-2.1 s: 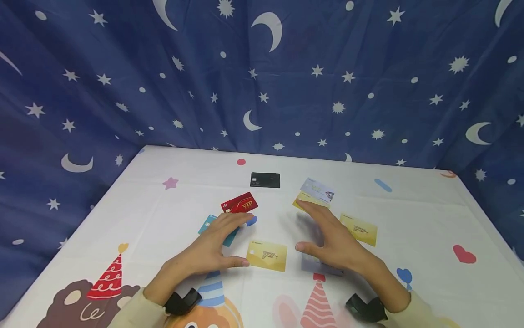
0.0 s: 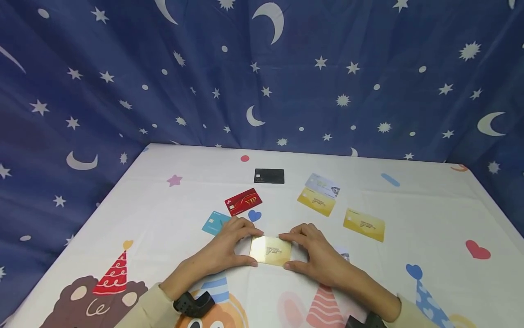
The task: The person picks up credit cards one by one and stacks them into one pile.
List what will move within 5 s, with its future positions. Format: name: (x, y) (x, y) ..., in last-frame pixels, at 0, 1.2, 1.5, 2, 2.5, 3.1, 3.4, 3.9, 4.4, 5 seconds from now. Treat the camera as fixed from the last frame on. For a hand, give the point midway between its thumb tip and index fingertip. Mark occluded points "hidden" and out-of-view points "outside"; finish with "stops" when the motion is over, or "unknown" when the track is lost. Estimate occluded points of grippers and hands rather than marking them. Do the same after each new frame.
gold credit card: (271, 251) (277, 230) (281, 220) (285, 213) (286, 216) stops
left hand: (260, 249) (264, 229) (268, 220) (274, 212) (274, 215) (274, 215) (274, 214) (273, 214) (265, 210) (231, 215)
right hand: (281, 251) (288, 232) (293, 223) (296, 215) (295, 218) (295, 221) (295, 222) (295, 222) (288, 219) (256, 220)

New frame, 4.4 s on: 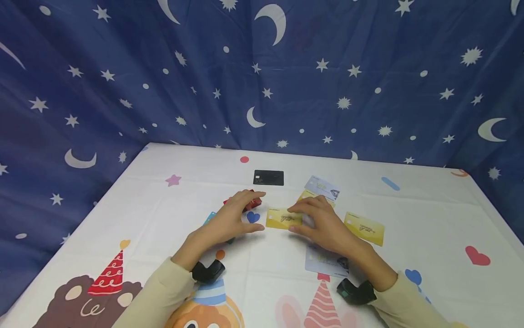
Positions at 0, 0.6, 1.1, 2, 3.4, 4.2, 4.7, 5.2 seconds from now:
teal VIP card: (219, 226) (219, 226) (219, 226) (222, 228) (222, 228) (221, 228) (221, 229) (231, 222)
left hand: (264, 211) (230, 216) (218, 216) (217, 224) (213, 223) (215, 225) (213, 224) (220, 222)
right hand: (287, 221) (255, 222) (237, 228) (229, 229) (228, 231) (228, 231) (227, 232) (238, 225)

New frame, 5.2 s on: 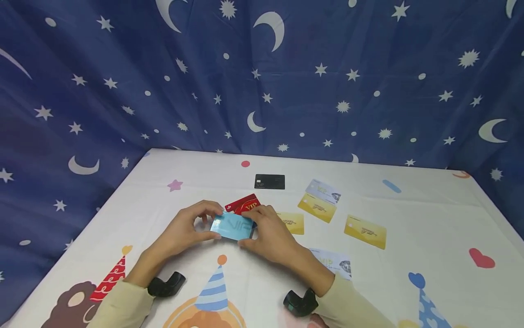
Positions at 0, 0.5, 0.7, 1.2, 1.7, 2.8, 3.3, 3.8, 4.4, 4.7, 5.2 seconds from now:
teal VIP card: (232, 226) (249, 219) (256, 220) (276, 216) (287, 218) (285, 222) stops
left hand: (221, 226) (235, 218) (243, 218) (261, 215) (271, 218) (271, 220) (271, 220) (270, 219) (270, 218) (270, 219) (266, 212)
right hand: (240, 229) (258, 221) (265, 220) (285, 218) (294, 220) (294, 224) (294, 224) (294, 224) (294, 224) (294, 224) (294, 216)

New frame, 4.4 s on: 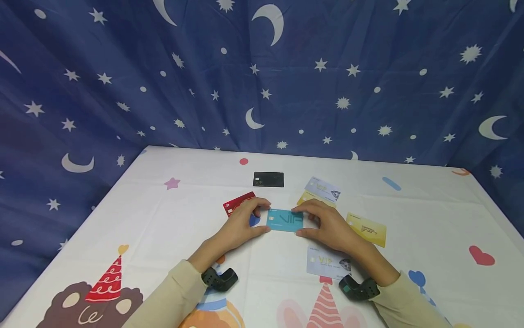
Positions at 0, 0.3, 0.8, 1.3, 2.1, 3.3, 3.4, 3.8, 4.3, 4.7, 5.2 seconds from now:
left hand: (269, 217) (269, 217) (264, 211) (242, 207) (232, 207) (232, 208) (232, 207) (233, 208) (234, 207) (234, 205) (239, 201)
right hand: (293, 223) (293, 223) (293, 215) (276, 201) (250, 200) (247, 198) (248, 198) (250, 198) (250, 201) (252, 199) (257, 201)

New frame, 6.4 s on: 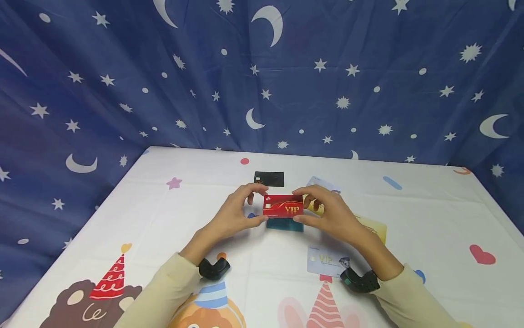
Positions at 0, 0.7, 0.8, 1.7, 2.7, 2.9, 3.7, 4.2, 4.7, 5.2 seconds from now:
red VIP card: (283, 206) (287, 216) stops
left hand: (266, 204) (272, 214) (272, 215) (272, 216) (272, 216) (272, 216) (272, 216) (272, 216) (273, 217) (276, 215)
right hand: (293, 207) (295, 219) (294, 219) (293, 223) (292, 223) (293, 223) (293, 223) (293, 223) (293, 222) (301, 215)

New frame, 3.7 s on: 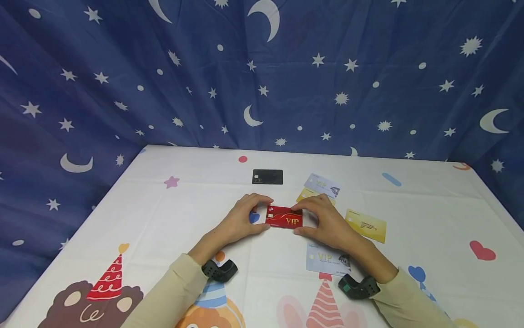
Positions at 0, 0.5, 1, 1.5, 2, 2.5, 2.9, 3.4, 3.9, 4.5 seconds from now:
left hand: (271, 214) (271, 214) (271, 215) (275, 213) (293, 236) (312, 254) stops
right hand: (292, 222) (292, 221) (292, 220) (300, 213) (322, 222) (335, 249) (338, 258) (335, 260) stops

